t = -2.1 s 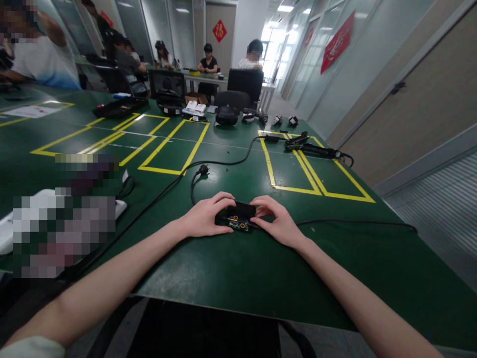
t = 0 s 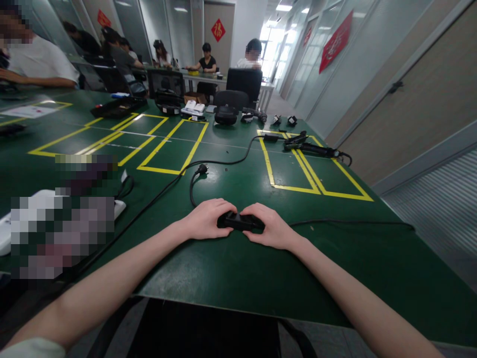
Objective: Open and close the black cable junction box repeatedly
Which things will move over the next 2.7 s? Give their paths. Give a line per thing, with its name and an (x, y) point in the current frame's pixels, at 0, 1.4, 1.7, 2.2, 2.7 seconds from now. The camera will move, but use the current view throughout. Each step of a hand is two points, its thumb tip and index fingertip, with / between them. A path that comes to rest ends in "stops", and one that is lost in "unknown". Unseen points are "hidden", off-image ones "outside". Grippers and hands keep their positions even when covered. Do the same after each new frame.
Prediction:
left hand: (229, 229)/(235, 217) (238, 229)/(238, 218) (236, 225)/(241, 214) (239, 224)/(248, 207) (239, 223)/(237, 211)

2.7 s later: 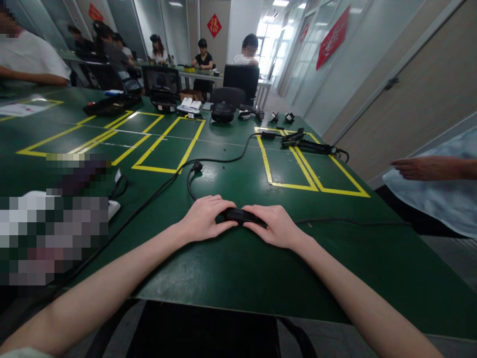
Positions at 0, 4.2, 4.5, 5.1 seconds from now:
black junction box base: (236, 220) hidden hidden (235, 244)
black power cable with inline circuit board: (236, 217) hidden hidden (238, 229)
left hand: (237, 222)/(235, 209) (229, 216)/(235, 212) (229, 216)/(235, 212) (234, 238)/(234, 223)

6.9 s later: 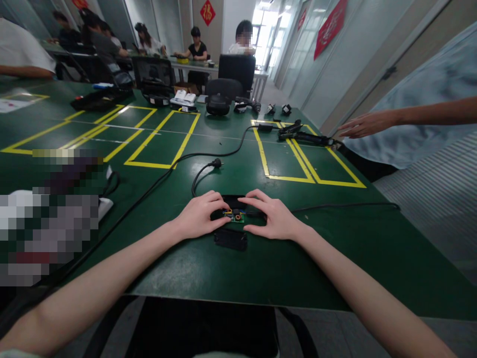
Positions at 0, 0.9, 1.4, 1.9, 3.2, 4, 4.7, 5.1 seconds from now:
left hand: (229, 217)/(229, 212) (221, 208)/(224, 207) (224, 211)/(226, 198) (226, 215)/(227, 198) (214, 216)/(212, 217) (216, 212)/(214, 212) (216, 210)/(213, 214) (222, 211)/(223, 200)
right hand: (243, 228)/(236, 203) (249, 212)/(244, 203) (252, 209)/(251, 206) (246, 220)/(242, 198) (255, 216)/(253, 218) (250, 211)/(247, 214) (248, 209)/(250, 211) (247, 206)/(242, 193)

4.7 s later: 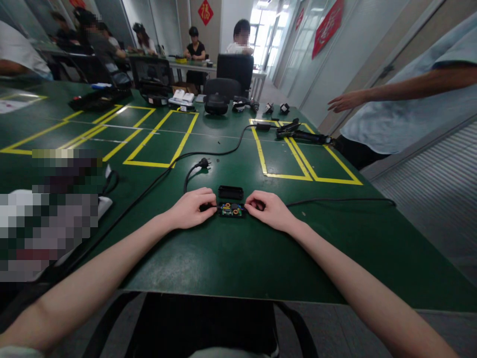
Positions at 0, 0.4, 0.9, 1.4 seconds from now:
left hand: (215, 208)/(211, 212) (221, 209)/(221, 198) (223, 219)/(228, 201) (222, 218)/(231, 190)
right hand: (246, 207)/(248, 209) (245, 204)/(240, 191) stops

